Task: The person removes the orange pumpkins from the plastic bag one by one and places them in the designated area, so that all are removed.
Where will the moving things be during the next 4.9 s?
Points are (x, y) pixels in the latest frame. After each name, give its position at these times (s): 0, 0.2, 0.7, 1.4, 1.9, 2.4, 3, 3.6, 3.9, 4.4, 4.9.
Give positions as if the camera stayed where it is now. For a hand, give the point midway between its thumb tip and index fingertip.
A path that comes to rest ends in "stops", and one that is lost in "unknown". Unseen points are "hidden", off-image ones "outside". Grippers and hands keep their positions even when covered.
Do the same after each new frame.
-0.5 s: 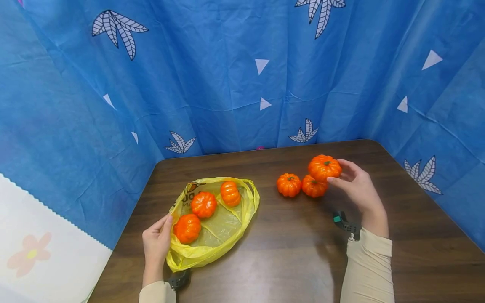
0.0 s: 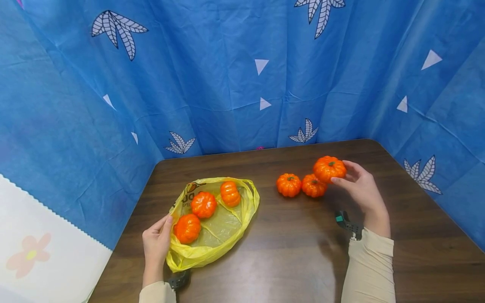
small orange pumpkin: (330, 169) (331, 170) (342, 175) (341, 179) (342, 180) (342, 182) stops
right hand: (340, 168) (341, 169) (353, 174) (353, 178) (352, 180) (353, 182) (350, 184) (352, 184) (356, 177) (344, 167) (314, 169)

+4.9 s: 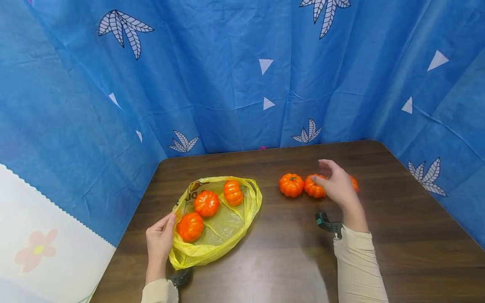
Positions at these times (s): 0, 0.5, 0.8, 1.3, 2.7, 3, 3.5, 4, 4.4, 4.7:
right hand: (317, 169) (288, 174) (275, 178) (257, 184) (237, 198) (237, 198) (238, 198) stops

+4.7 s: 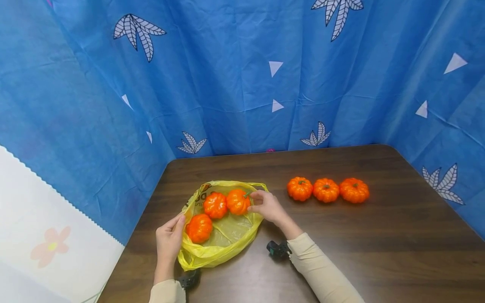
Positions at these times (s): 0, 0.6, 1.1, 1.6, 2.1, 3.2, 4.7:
small orange pumpkin: (238, 202) (238, 201) (239, 201) (239, 202) (241, 201) (255, 199) (282, 200)
right hand: (248, 204) (244, 205) (245, 206) (245, 206) (247, 204) (263, 199) (291, 200)

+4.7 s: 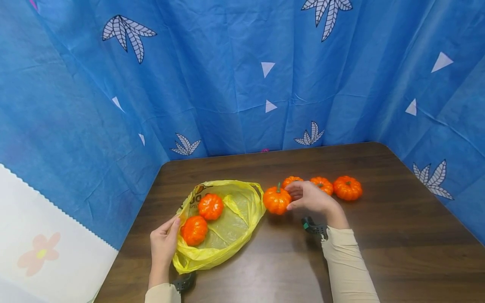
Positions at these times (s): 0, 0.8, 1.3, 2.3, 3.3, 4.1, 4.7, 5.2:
small orange pumpkin: (277, 200) (288, 204) (293, 208) stops
right hand: (286, 200) (297, 203) (302, 207) (306, 208) (307, 202) (273, 194) (248, 203) (235, 207)

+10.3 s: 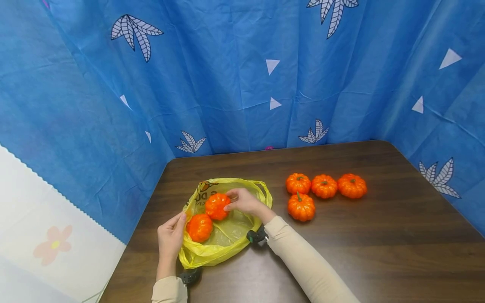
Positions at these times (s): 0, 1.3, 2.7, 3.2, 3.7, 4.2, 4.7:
small orange pumpkin: (218, 206) (222, 206) (233, 205) (238, 204) (244, 203) (253, 203) (265, 202)
right hand: (222, 204) (226, 204) (238, 205) (244, 205) (250, 203) (259, 203) (271, 203)

